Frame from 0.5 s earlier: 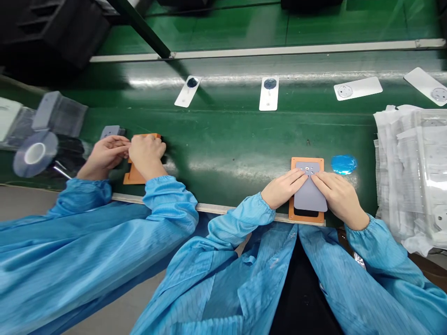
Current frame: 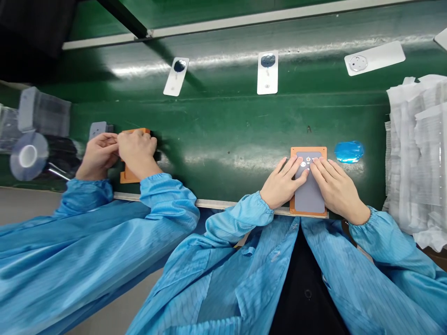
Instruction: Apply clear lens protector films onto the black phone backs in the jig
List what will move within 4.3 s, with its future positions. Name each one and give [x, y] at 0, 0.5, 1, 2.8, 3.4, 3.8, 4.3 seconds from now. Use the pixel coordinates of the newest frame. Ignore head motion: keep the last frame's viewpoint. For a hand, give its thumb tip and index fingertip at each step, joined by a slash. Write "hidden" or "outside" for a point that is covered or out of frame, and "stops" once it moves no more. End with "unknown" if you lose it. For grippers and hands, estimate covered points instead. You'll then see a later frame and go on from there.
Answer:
white and gray phone back cover: [309, 182] [309, 180] [344, 189] [373, 189] [392, 169] [278, 193] [342, 84]
left hand: [296, 180]/[307, 171] [293, 185]/[304, 173] [322, 194]/[321, 189] [352, 200]/[346, 203] [331, 185]/[315, 183] [314, 161]/[302, 174] [309, 136]/[298, 132]
right hand: [319, 182]/[310, 165] [321, 190]/[310, 171] [360, 190]/[349, 182] [346, 191]/[337, 185] [324, 182]/[337, 179] [313, 190]/[312, 192] [330, 111]/[338, 118]

